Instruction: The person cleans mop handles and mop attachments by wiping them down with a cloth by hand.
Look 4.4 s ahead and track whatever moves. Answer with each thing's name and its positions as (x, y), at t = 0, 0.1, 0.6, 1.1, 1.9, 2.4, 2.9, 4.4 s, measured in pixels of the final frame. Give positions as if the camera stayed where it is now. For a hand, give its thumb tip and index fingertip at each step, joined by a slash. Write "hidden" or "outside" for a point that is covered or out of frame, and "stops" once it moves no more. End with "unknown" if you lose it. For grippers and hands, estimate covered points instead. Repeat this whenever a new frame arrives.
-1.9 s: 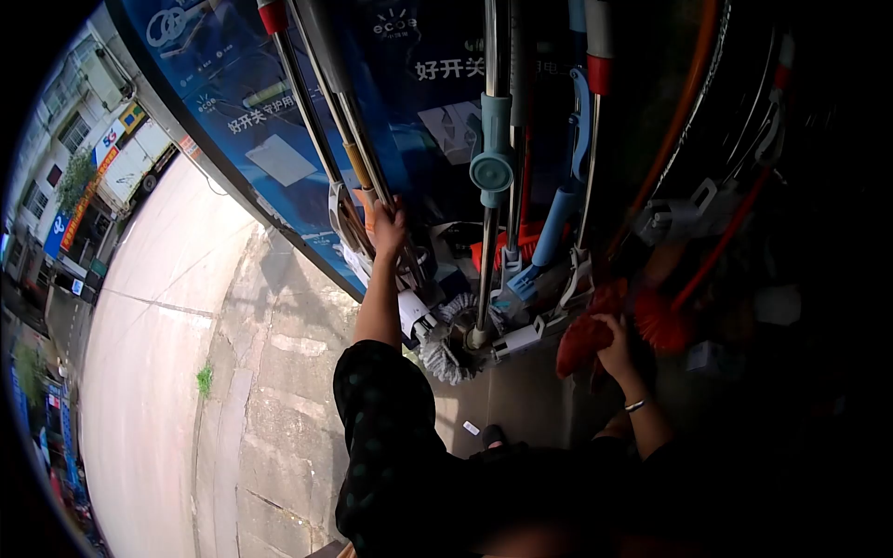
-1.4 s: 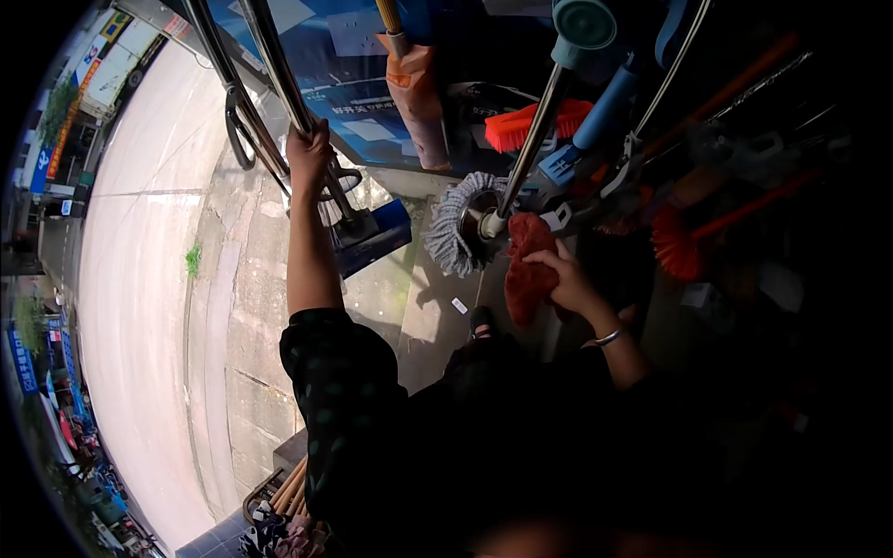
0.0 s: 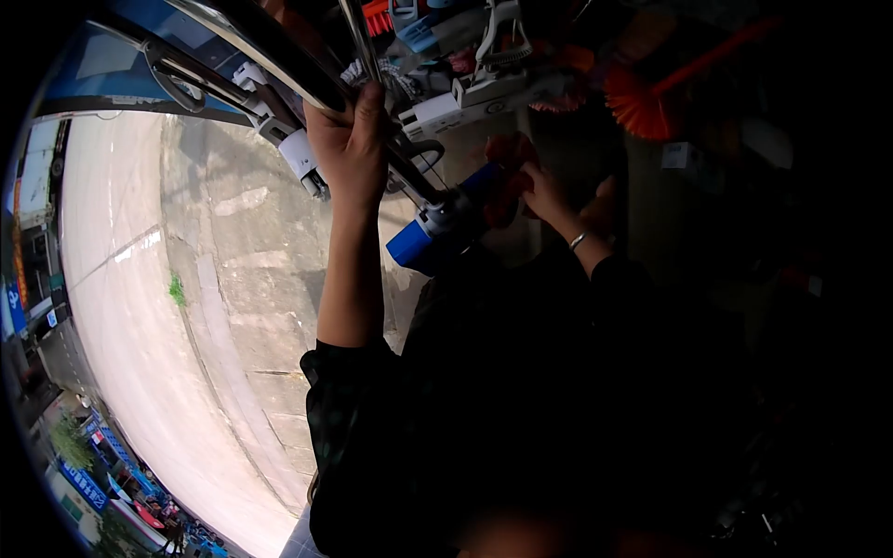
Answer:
red cloth: (505, 179) (509, 184) (490, 173) (478, 183) (463, 183) (438, 203) (382, 160) (152, 25)
blue sponge mop with steel handle: (349, 119) (355, 115) (355, 114) (361, 106) (364, 98) (349, 113) (352, 103) (323, 87)
left hand: (366, 89)/(356, 93) (370, 87)/(349, 93) (364, 90)/(356, 91) (371, 81)/(358, 76) (372, 74)/(367, 72) (314, 95)/(368, 79) (255, 132)/(333, 60) (359, 119)/(359, 93)
right hand: (525, 189)/(524, 168) (514, 194)/(512, 173) (480, 212)/(477, 189) (491, 212)/(489, 188) (457, 164)/(452, 138) (432, 208)/(424, 184) (390, 168)/(393, 130) (217, 64)/(187, 31)

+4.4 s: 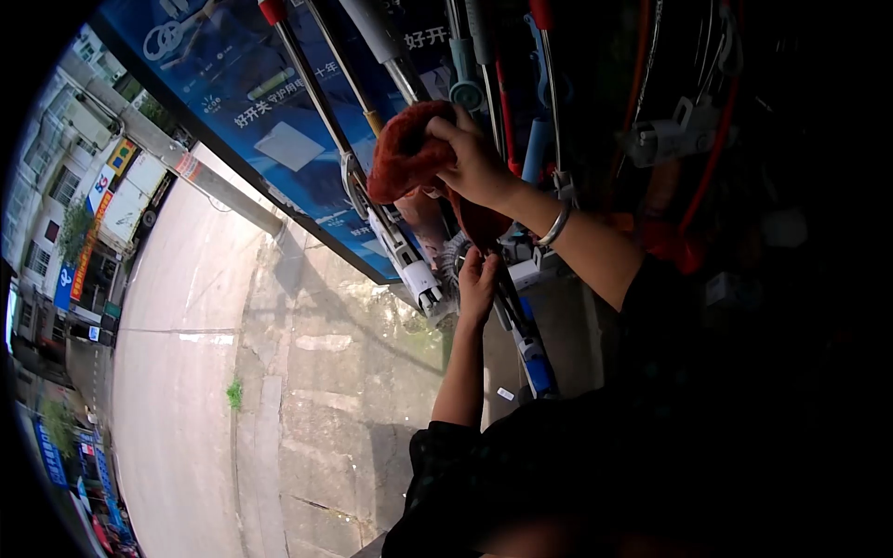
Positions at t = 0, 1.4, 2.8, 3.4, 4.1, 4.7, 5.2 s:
red cloth: (413, 151) (507, 302) (523, 314) (537, 303) (528, 326) (515, 304) (527, 314)
blue sponge mop with steel handle: (467, 230) (494, 255) (503, 259) (494, 260) (502, 252) (503, 254) (506, 258)
left hand: (488, 253)/(486, 238) (486, 259)/(493, 246) (499, 263)/(495, 248) (493, 268)/(490, 250) (501, 260)/(497, 245) (502, 262)/(498, 246) (504, 267)/(504, 250)
right hand: (439, 191)/(437, 166) (519, 307)/(518, 293) (513, 311)/(511, 303) (540, 323)/(539, 312) (520, 312)/(515, 302) (513, 330)/(518, 319) (525, 325)/(527, 308)

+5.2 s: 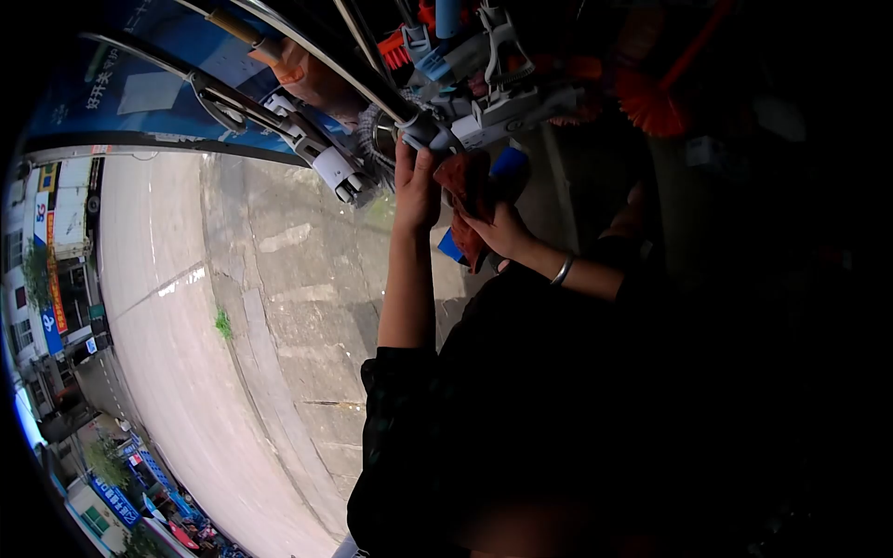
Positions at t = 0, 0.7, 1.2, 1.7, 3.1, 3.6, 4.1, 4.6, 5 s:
red cloth: (466, 198) (458, 253) (464, 204) (435, 167) (441, 183) (475, 231) (437, 157) (458, 182) (463, 203)
blue sponge mop with steel handle: (424, 134) (407, 137) (416, 136) (409, 133) (403, 143) (407, 144) (401, 133) (410, 146) (416, 139)
left hand: (421, 147)/(421, 123) (408, 149)/(398, 127) (413, 147)/(405, 125) (439, 159)/(414, 128) (411, 159)/(399, 135) (410, 159)/(397, 135) (414, 158)/(406, 135) (411, 159)/(401, 136) (414, 150)/(405, 130)
right hand: (466, 213)/(467, 191) (454, 212)/(452, 187) (479, 215)/(473, 195) (469, 172)/(466, 157) (460, 163)/(460, 161) (469, 173)/(443, 174) (452, 167)/(449, 161) (480, 167)/(476, 162) (470, 210)/(464, 188)

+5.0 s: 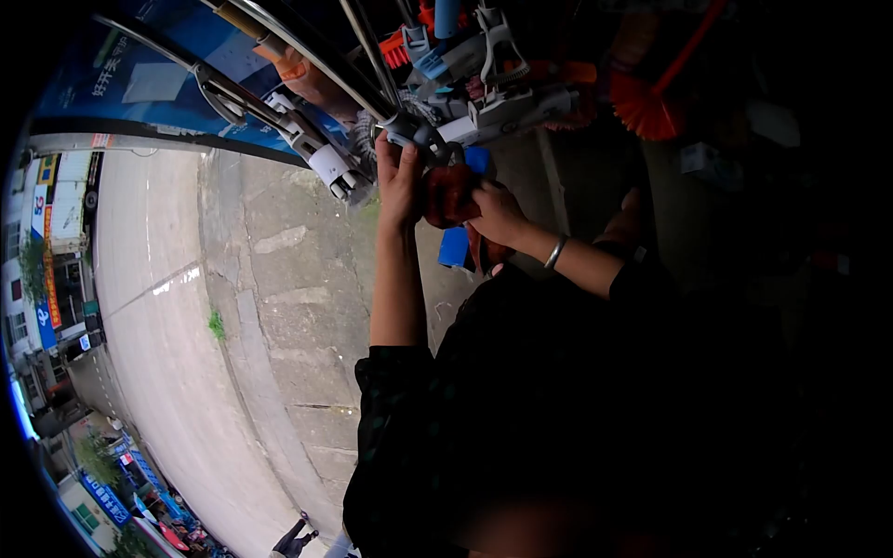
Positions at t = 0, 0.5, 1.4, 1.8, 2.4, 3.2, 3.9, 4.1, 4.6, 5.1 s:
red cloth: (455, 199) (462, 166) (438, 191) (443, 215) (471, 205) (488, 210) (491, 212) (490, 213) (473, 193) (483, 191)
blue sponge mop with steel handle: (410, 134) (404, 142) (411, 131) (412, 137) (409, 146) (420, 161) (419, 159) (417, 158) (415, 167) (419, 178)
left hand: (407, 144)/(399, 125) (399, 152)/(393, 129) (413, 141)/(403, 123) (407, 147)/(400, 127) (397, 157)/(400, 134) (407, 178)/(424, 153) (406, 174)/(423, 148) (401, 171)/(423, 146) (392, 179)/(431, 156) (395, 190)/(439, 166)
right hand: (462, 206)/(456, 184) (483, 168)/(476, 153) (458, 204)/(451, 183) (464, 211)/(455, 205) (472, 194)/(472, 169) (474, 228)/(471, 201) (486, 232)/(482, 212) (494, 235)/(490, 219) (486, 203)/(484, 194) (501, 196)/(500, 190)

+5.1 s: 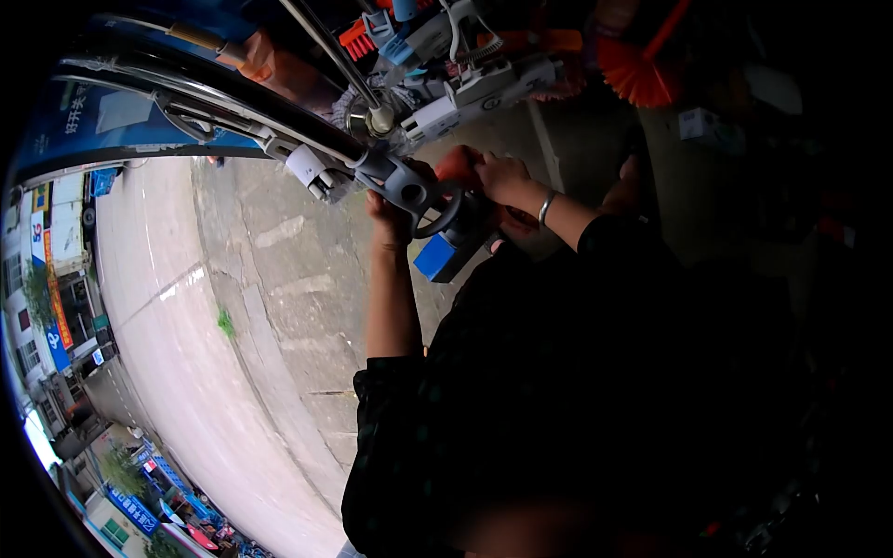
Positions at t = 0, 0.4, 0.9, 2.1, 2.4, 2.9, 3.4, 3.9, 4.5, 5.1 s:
red cloth: (467, 174) (488, 172) (514, 158) (477, 214) (480, 218) (465, 241) (457, 216) (473, 164) (471, 168) (441, 185)
blue sponge mop with steel handle: (388, 176) (390, 168) (388, 162) (391, 142) (382, 146) (418, 139) (392, 146) (393, 140) (389, 157) (375, 183)
left hand: (362, 193)/(411, 158) (366, 184)/(410, 152) (372, 176)/(401, 144) (377, 155)/(401, 128) (369, 159)/(388, 130) (396, 156)/(419, 127) (372, 156)/(394, 130) (362, 160)/(388, 133) (356, 170)/(398, 135) (343, 192)/(380, 155)
right hand: (486, 179)/(485, 173) (509, 185)/(503, 169) (510, 189)/(510, 169) (484, 230)/(477, 211) (492, 236)/(488, 220) (474, 251)/(472, 240) (456, 222)/(448, 205) (460, 196)/(458, 173) (465, 198)/(471, 175) (462, 198)/(463, 191)

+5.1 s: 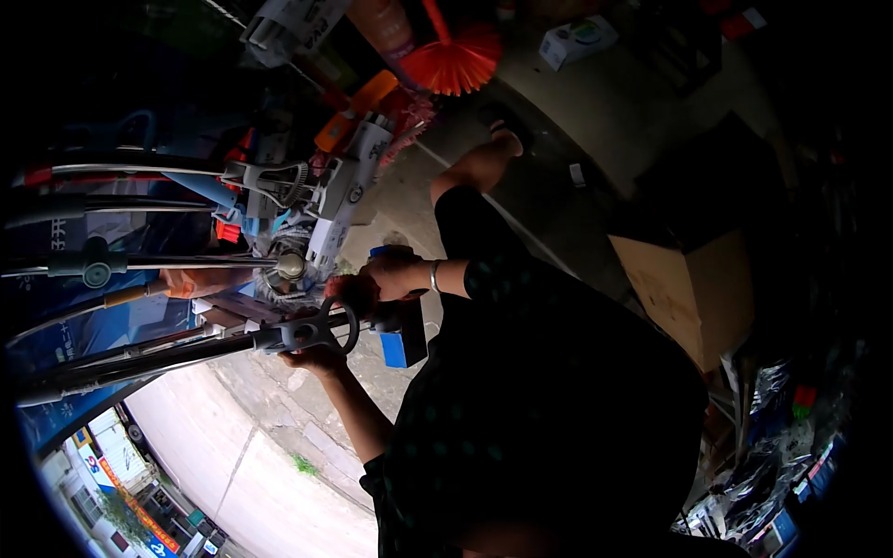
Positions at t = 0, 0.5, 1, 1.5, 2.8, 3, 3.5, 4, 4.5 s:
red cloth: (353, 293) (366, 295) (369, 255) (375, 267) (419, 299) (393, 283) (393, 287) (436, 346) (436, 277)
blue sponge mop with steel handle: (293, 335) (291, 345) (289, 339) (287, 337) (288, 335) (290, 349) (312, 372) (311, 331) (322, 350)
left hand: (275, 356)/(285, 313) (277, 360)/(296, 318) (280, 361)/(302, 317) (281, 356)/(290, 315) (282, 361)/(289, 319) (286, 375)/(302, 327) (309, 396)/(325, 345) (308, 354)/(306, 315) (320, 376)/(322, 332)
right hand: (374, 292)/(374, 284) (389, 283)/(375, 281) (397, 255)/(382, 250) (400, 287)/(380, 269) (431, 289)/(416, 275) (409, 302)/(389, 287) (419, 281)/(390, 275) (422, 340)/(418, 340) (410, 270)/(398, 284)

